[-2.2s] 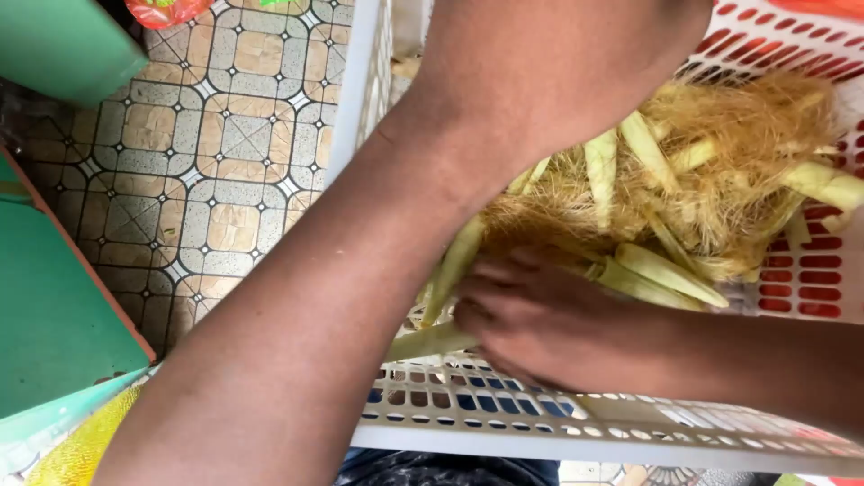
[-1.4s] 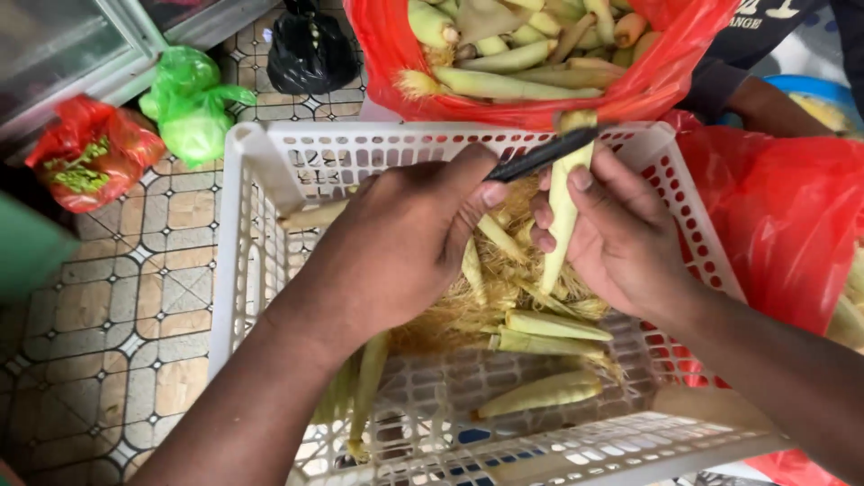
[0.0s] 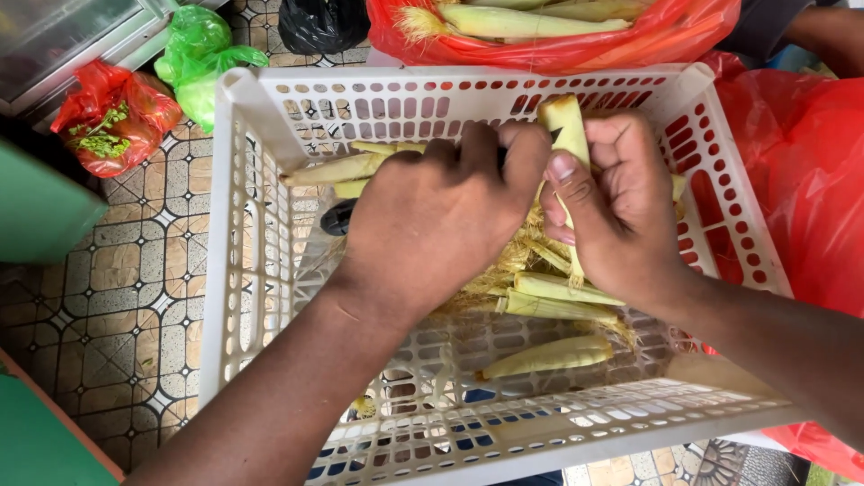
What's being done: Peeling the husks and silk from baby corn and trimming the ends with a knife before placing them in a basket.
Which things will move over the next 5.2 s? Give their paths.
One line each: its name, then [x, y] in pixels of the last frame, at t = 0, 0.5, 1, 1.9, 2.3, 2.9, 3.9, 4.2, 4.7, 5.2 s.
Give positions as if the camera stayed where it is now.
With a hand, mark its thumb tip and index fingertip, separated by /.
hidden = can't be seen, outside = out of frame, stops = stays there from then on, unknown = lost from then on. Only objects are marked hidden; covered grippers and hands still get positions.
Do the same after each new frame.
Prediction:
black-handled knife: [452, 175] [460, 163] [465, 164] [445, 155] [453, 165] [426, 157] [549, 129] [503, 184] [444, 254] [400, 306]
baby corn with brown stem end: [570, 182] [582, 184] [579, 188] [589, 162] [582, 165] [594, 169] [589, 146] [610, 133] [679, 93] [551, 153]
left hand: [504, 141]/[497, 154] [525, 141]/[531, 123] [503, 142]/[535, 128] [516, 126]/[534, 113] [516, 139]/[527, 130] [474, 131]/[483, 123] [566, 161]/[552, 159] [574, 186]/[577, 143] [517, 286]/[510, 293] [550, 168]/[544, 161]
right hand: [557, 166]/[570, 151] [602, 152]/[570, 149] [597, 156]/[560, 146] [609, 155]/[564, 130] [571, 176]/[577, 150] [602, 183]/[604, 153] [609, 161]/[596, 130] [636, 147]/[612, 78] [752, 66]/[684, 37] [587, 134]/[555, 90]

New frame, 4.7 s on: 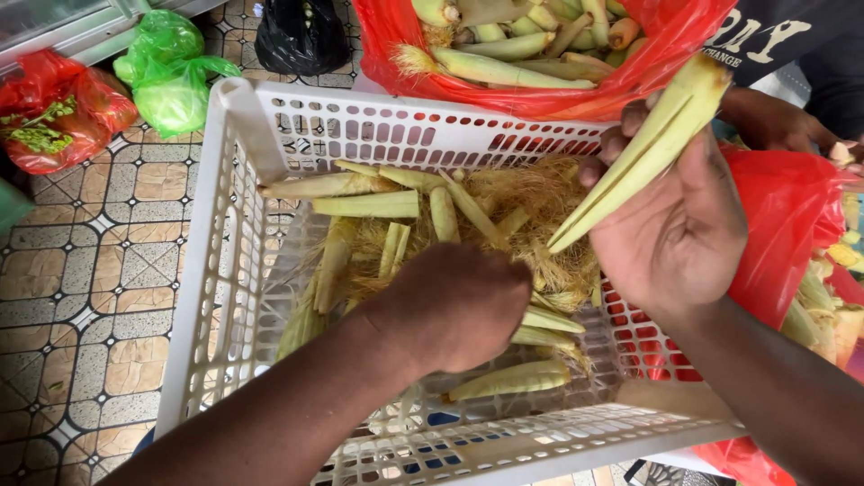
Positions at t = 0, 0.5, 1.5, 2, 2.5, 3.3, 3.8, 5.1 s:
black-handled knife: [433, 285] [383, 334] stops
baby corn with brown stem end: [645, 151] [536, 191] [526, 190] [522, 192] [603, 170] [646, 141] [591, 170] [544, 200]
empty corn husk: hidden hidden hidden [451, 166] [412, 290] stops
left hand: [494, 311]/[488, 319] [536, 205]/[531, 197] [508, 186]/[501, 190] [460, 169]/[428, 169] [521, 254]/[552, 160] [390, 262]/[432, 244] [563, 237]/[580, 152] [535, 236]/[553, 206]
right hand: [702, 136]/[651, 107] [568, 177]/[541, 137] [562, 178]/[554, 130] [574, 176]/[567, 132] [651, 160]/[657, 101] [715, 119]/[723, 72] [603, 180]/[633, 99] [510, 301]/[529, 271]

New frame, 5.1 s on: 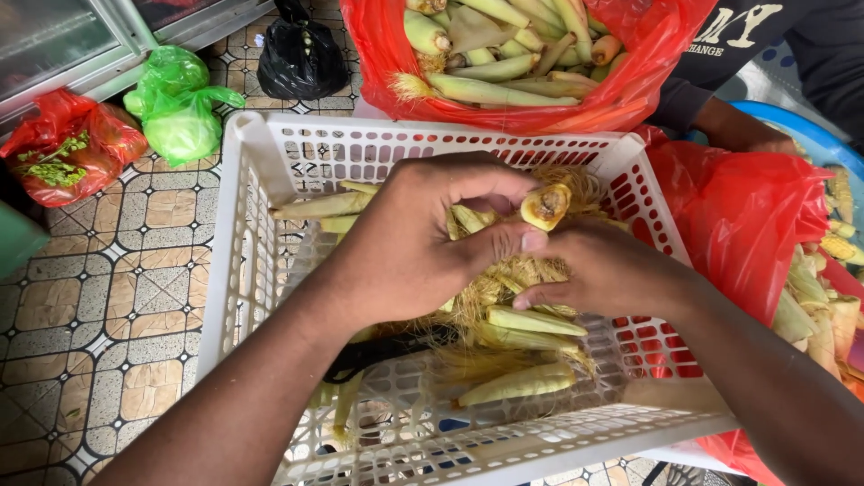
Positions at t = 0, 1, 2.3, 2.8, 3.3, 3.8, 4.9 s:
baby corn with brown stem end: [543, 209] [536, 217] [527, 212] [474, 151] [502, 202] outside hidden
left hand: [535, 242]/[549, 215] [487, 220]/[514, 184] [521, 212]/[510, 201] [481, 152]/[454, 165] [522, 211]/[497, 207] [466, 362]/[484, 297] [399, 295]/[409, 280]
right hand: [517, 306]/[533, 276] [522, 255]/[519, 242] [535, 252]/[515, 224] [521, 254]/[509, 272] [512, 266]/[516, 247] outside [592, 295]/[554, 258]

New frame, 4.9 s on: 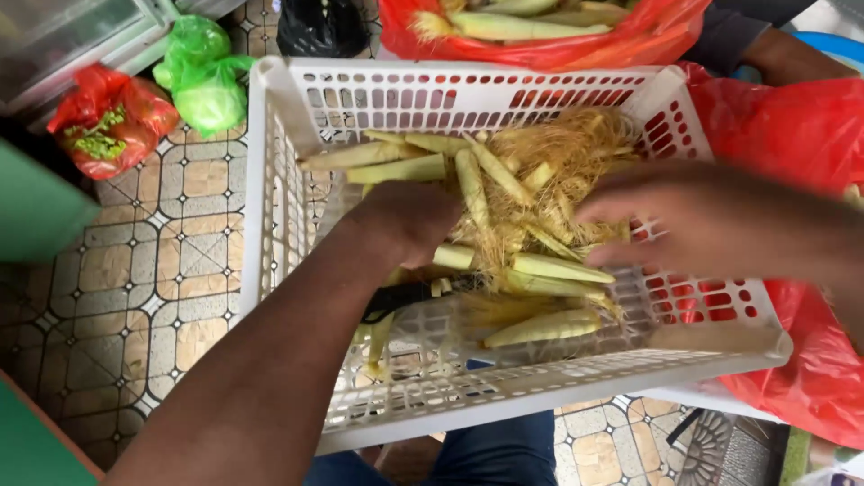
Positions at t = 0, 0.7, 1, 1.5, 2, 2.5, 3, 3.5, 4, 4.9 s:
black-handled knife: [416, 292] [452, 241] [472, 213] [574, 116] [551, 122] [602, 141] [605, 132] [603, 139] [605, 144] [597, 134]
pale green baby corn: [560, 269] [568, 264] [575, 177] [623, 125] [622, 146] [617, 138] [627, 131] [629, 141] [637, 145] [628, 145]
empty corn husk: [553, 288] [552, 230] [551, 201] [571, 221] stops
empty corn husk: [455, 257] [456, 244] [456, 239] [442, 292] stops
left hand: [426, 256]/[435, 241] [432, 278]/[440, 275] [417, 238]/[422, 246] [506, 159]/[556, 115] [528, 143]/[554, 99] [573, 162]/[592, 100] [564, 149]/[587, 97] [570, 151]/[582, 109] [551, 141]/[579, 110] [535, 133]/[554, 129]
right hand: [624, 254]/[585, 217] [584, 277]/[558, 255] [583, 206]/[564, 185] [610, 118]/[618, 97] [621, 120]/[616, 125] [612, 142]/[621, 128] [628, 137]/[633, 132] [626, 152]/[645, 142] [637, 155]/[654, 142] [611, 156]/[604, 164]

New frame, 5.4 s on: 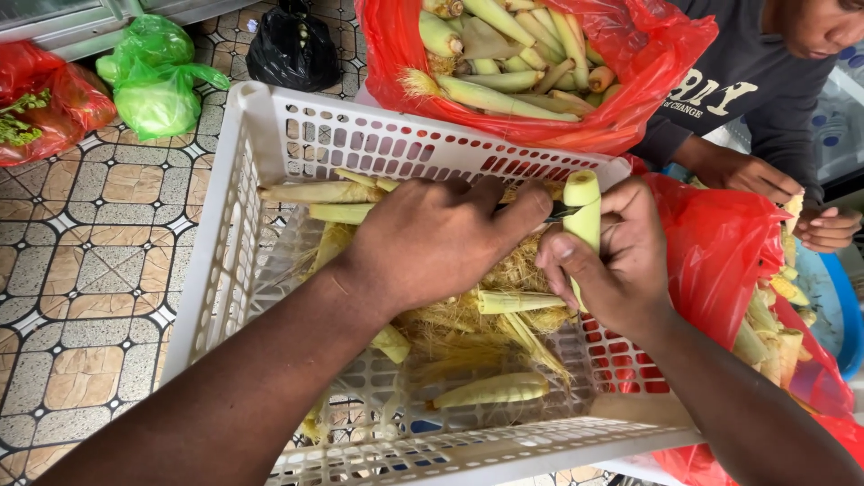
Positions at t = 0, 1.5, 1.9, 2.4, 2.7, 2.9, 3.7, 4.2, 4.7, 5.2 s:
black-handled knife: [540, 211] [573, 186] [570, 188] [585, 182] [523, 229] [497, 248] [402, 318] stops
pale green baby corn: [582, 232] [601, 201] [595, 191] [607, 187] [621, 182] [636, 177] [635, 171] [580, 175] [567, 194] [541, 209]
left hand: [507, 207]/[521, 199] [562, 224]/[564, 178] [551, 217]/[571, 169] [567, 224]/[589, 165] [560, 234]/[585, 174] [550, 246]/[571, 184] [528, 259]/[483, 287] [540, 237]/[534, 227] [526, 218]/[504, 242] [541, 224]/[555, 183]
right hand: [563, 237]/[592, 225] [627, 194]/[618, 134] [609, 196]/[592, 128] [608, 201]/[602, 131] [632, 197]/[619, 147] [654, 189]/[629, 153] [674, 167]/[636, 131] [584, 190]/[594, 141] [588, 198]/[582, 156] [563, 211]/[558, 168]

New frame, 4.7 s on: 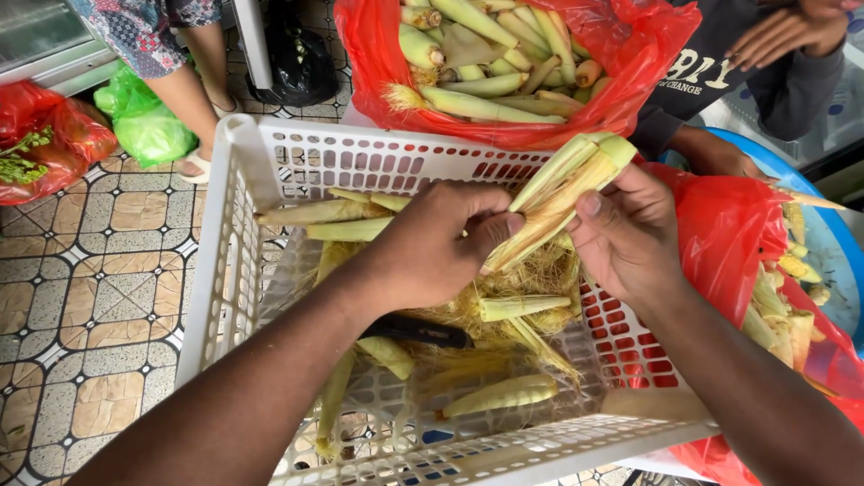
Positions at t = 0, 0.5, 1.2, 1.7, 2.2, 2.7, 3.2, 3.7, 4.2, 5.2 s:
black-handled knife: [416, 331] [416, 331] [416, 331] [416, 331] [416, 331] [416, 331] [416, 331] [416, 331] [416, 331] [444, 337]
pale green baby corn: [560, 200] [535, 216] [497, 224] [494, 196] [463, 177] [541, 200] [504, 180] [617, 130] [712, 242] hidden
split corn husk: hidden hidden [540, 245] [536, 246] [535, 280] stops
left hand: [520, 227]/[500, 254] [535, 233]/[547, 191] [483, 194]/[513, 160] [475, 172]/[492, 141] [465, 155]/[474, 121] [530, 236]/[547, 222] [491, 209]/[509, 186] [454, 197]/[490, 77] [467, 285]/[555, 199] [411, 317]/[410, 315]
right hand: [582, 202]/[573, 160] [558, 216]/[550, 173] [526, 240]/[533, 208] [504, 271]/[493, 266] [502, 299]/[507, 189] [561, 214]/[571, 168] [538, 227]/[571, 120] [670, 156]/[671, 129] [763, 263]/[770, 230] [662, 301]/[660, 251]

